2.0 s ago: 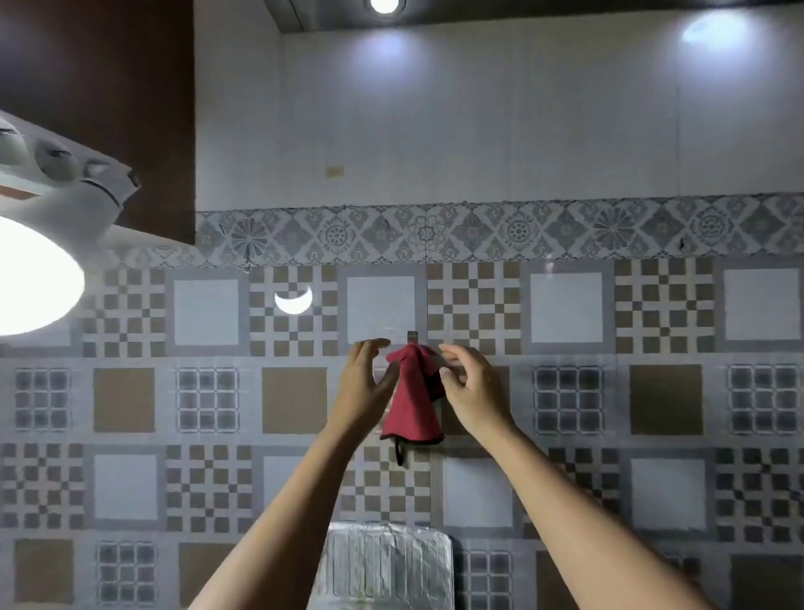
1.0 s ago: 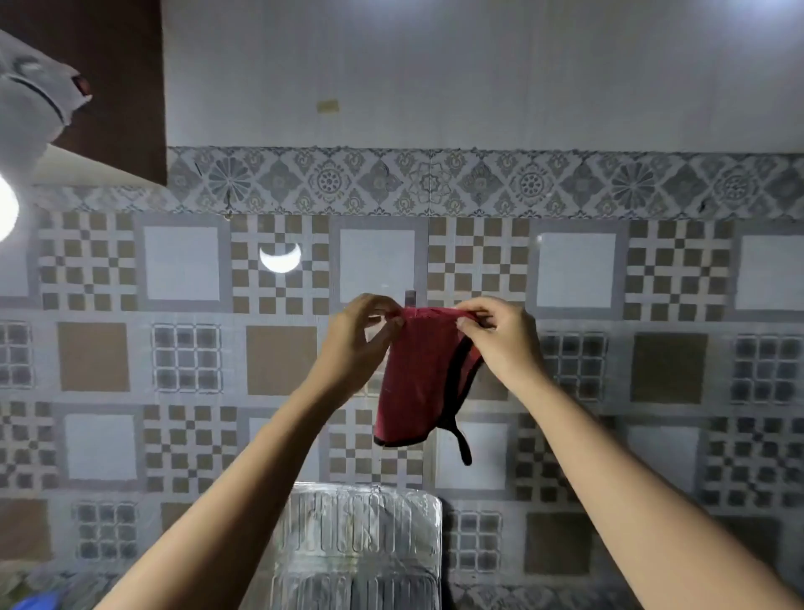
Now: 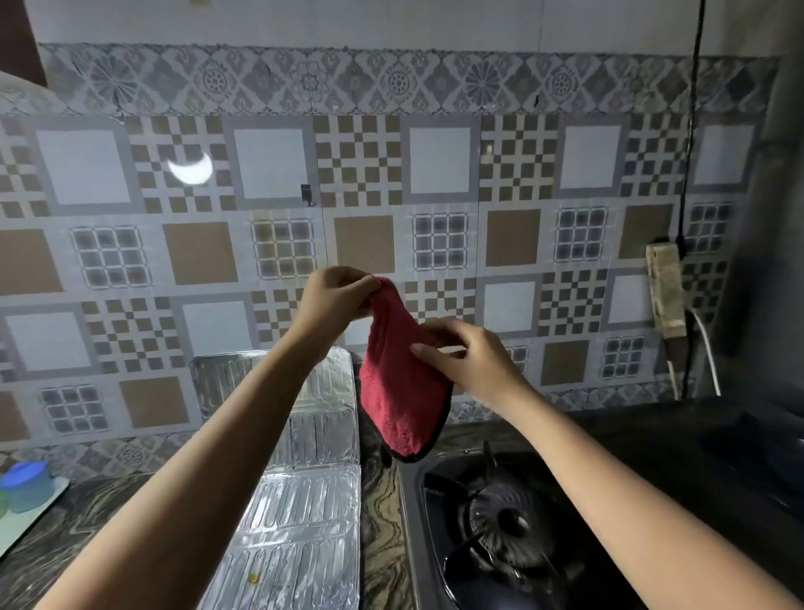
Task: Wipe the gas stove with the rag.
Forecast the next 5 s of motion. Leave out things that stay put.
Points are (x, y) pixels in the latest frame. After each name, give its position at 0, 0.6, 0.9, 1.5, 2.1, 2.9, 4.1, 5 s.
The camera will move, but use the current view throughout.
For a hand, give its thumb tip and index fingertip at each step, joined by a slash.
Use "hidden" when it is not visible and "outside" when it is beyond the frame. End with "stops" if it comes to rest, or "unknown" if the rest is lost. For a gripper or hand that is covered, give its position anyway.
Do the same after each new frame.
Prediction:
red rag with black trim: (402, 375) (517, 369) (539, 378) (460, 397) (459, 435) (429, 447) (468, 436) (612, 419)
left hand: (378, 279)/(382, 287) (499, 358)/(493, 353) (502, 364)/(499, 356) (430, 389)/(434, 380) (433, 436)/(430, 429) (411, 457)/(396, 443) (422, 448)/(399, 432) (547, 425)/(531, 418)
right hand: (411, 344)/(413, 327) (505, 323)/(496, 324) (532, 336)/(527, 336) (480, 385)/(469, 382) (472, 415)/(464, 414) (436, 446)/(415, 432) (459, 424)/(449, 415) (604, 407)/(589, 399)

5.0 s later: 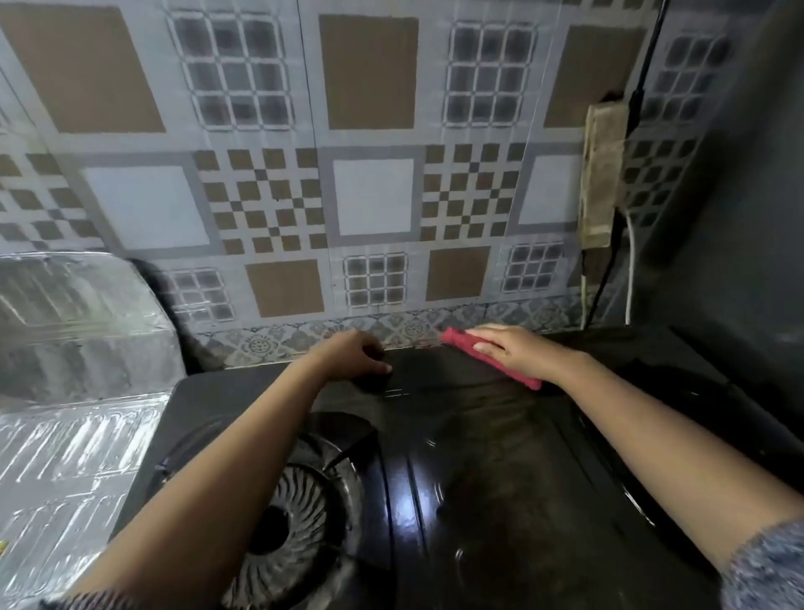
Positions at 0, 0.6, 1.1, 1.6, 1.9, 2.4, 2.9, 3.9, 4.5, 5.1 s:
red rag with black trim: (487, 355) (579, 339) (632, 335) (660, 339) (634, 330) (632, 342) (603, 348) (359, 378) (268, 389) (295, 384)
left hand: (392, 369)/(383, 354) (511, 353)/(494, 339) (549, 343)/(534, 335) (551, 343)/(535, 334) (552, 343)/(536, 335) (552, 344)/(534, 330) (502, 353)/(481, 338) (273, 380)/(273, 366) (226, 394)/(216, 370) (241, 387)/(229, 362)
right hand: (475, 344)/(466, 329) (570, 332)/(552, 320) (623, 333)/(605, 317) (656, 333)/(639, 319) (642, 336)/(632, 317) (644, 333)/(635, 317) (604, 345)/(610, 329) (349, 380)/(360, 351) (248, 398)/(273, 370) (289, 398)/(289, 365)

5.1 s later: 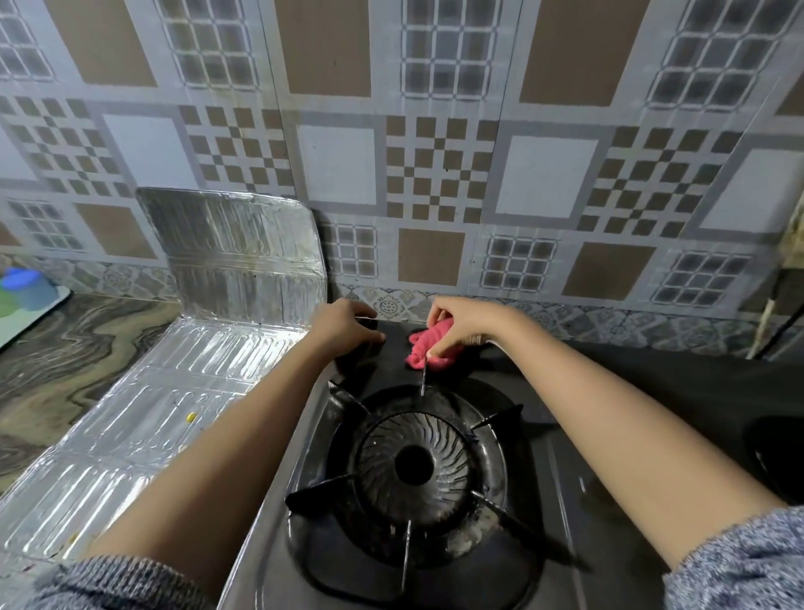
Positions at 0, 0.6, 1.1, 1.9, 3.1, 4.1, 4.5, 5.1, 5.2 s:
red rag with black trim: (433, 345) (641, 396) (651, 424) (575, 406) (687, 460) (650, 496) (732, 534) (638, 592) outside
left hand: (388, 336)/(377, 312) (542, 369)/(537, 342) (539, 377)/(538, 349) (526, 376)/(519, 340) (557, 400)/(566, 365) (566, 410)/(571, 373) (635, 468)/(630, 416) (608, 510)/(634, 457) (606, 510)/(633, 460)
right hand: (429, 355)/(429, 326) (624, 400)/(621, 366) (642, 395)/(695, 371) (542, 404)/(584, 359) (656, 454)/(699, 412) (626, 503)/(644, 441) (701, 527)/(741, 479) (604, 593)/(651, 528) outside/(641, 568)

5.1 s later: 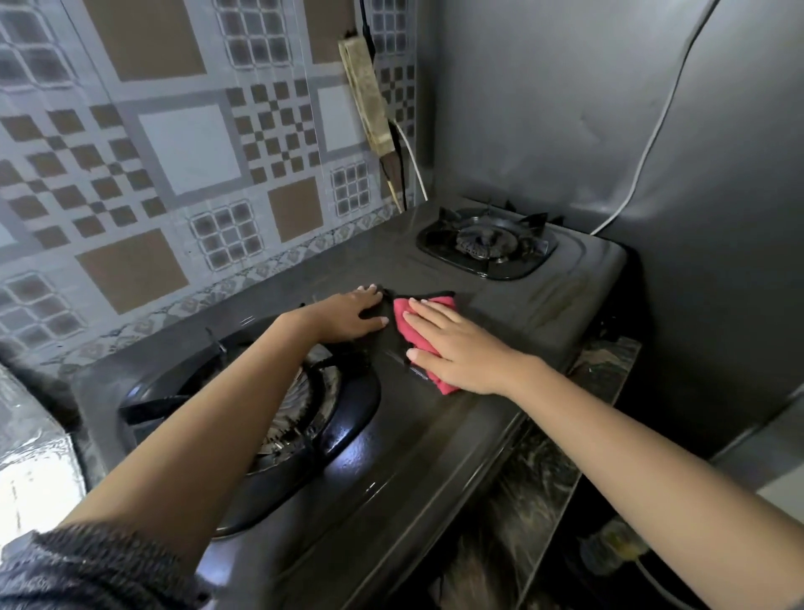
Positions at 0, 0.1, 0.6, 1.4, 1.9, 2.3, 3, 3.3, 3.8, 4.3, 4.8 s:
red rag with black trim: (421, 337) (436, 354) (473, 302) (460, 358) (525, 315) (563, 294) (587, 272) (584, 266) (537, 318) (441, 411) (336, 542)
left hand: (387, 320)/(380, 288) (386, 320)/(381, 290) (407, 311)/(399, 283) (409, 318)/(399, 291) (455, 294)/(433, 277) (465, 291)/(437, 286) (513, 317)/(489, 304) (541, 349)/(498, 318) (478, 503)/(321, 545) outside outside
right hand: (409, 350)/(406, 306) (428, 368)/(413, 323) (458, 306)/(456, 274) (459, 371)/(441, 327) (521, 326)/(499, 287) (559, 303)/(530, 274) (580, 264)/(566, 243) (580, 259)/(572, 256) (529, 319)/(514, 303) (442, 453)/(413, 401) outside/(291, 517)

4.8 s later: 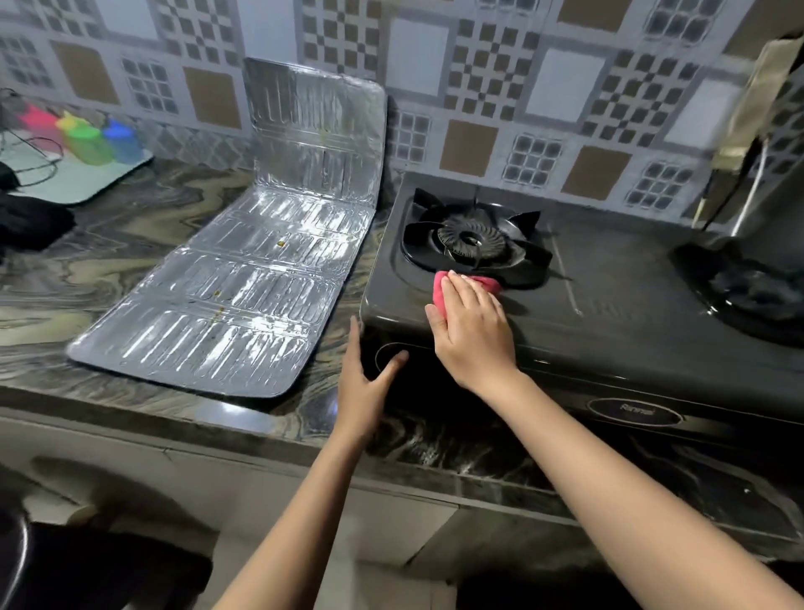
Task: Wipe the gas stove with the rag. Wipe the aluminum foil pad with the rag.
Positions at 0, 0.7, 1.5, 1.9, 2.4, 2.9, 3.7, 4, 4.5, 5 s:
red rag with black trim: (455, 292) (392, 282) (566, 327) (634, 351) (597, 345) (380, 293) (278, 275) (286, 294) (296, 304) (268, 299)
left hand: (407, 352)/(358, 312) (394, 358)/(359, 320) (397, 357)/(365, 317) (396, 358)/(369, 316) (371, 357)/(365, 329) (223, 354)/(222, 337) (123, 323)/(108, 305) (120, 333)/(129, 308) (100, 356)/(119, 326) (107, 360)/(115, 323)
right hand: (431, 305)/(445, 273) (376, 317)/(373, 275) (543, 335)/(555, 312) (637, 327)/(621, 331) (618, 314)/(596, 329) (379, 256)/(369, 277) (278, 250)/(283, 273) (267, 288)/(290, 293) (271, 306)/(305, 292) (237, 306)/(267, 289)

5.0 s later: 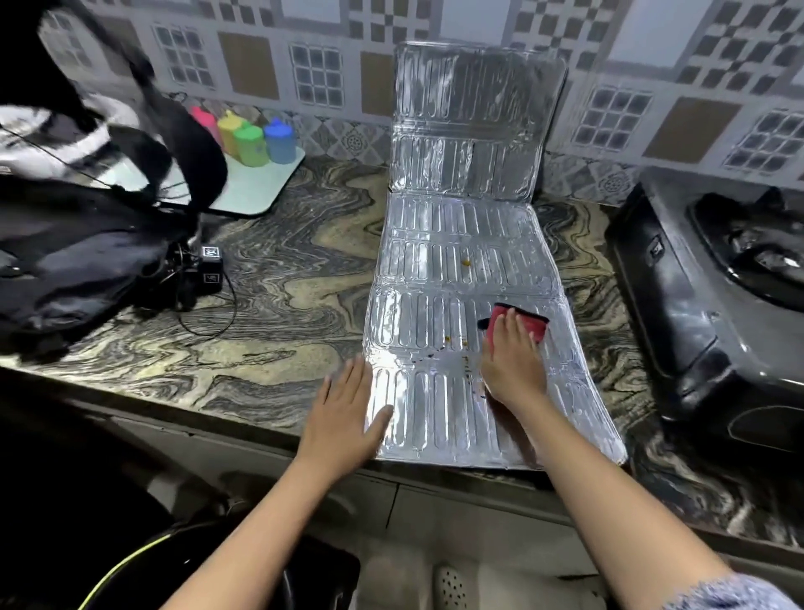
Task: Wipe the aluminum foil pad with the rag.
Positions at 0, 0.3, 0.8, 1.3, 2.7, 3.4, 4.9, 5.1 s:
red rag with black trim: (515, 326) (469, 316) (428, 335) (533, 373) (555, 349) (548, 326) (570, 391) (590, 394)
aluminum foil pad: (462, 245) (462, 245) (462, 245) (462, 245) (453, 254) (443, 259) (447, 307) (460, 319)
left hand: (390, 404)/(366, 355) (389, 401)/(366, 353) (386, 405)/(363, 354) (389, 406)/(366, 358) (395, 419)/(367, 372) (412, 329)/(379, 295) (418, 389)/(373, 348) (428, 409)/(385, 365)
right hand: (484, 334)/(504, 312) (439, 327)/(454, 302) (427, 367)/(414, 334) (502, 386)/(513, 355) (528, 354)/(551, 326) (524, 333)/(555, 304) (584, 406)/(593, 367) (629, 378)/(630, 354)

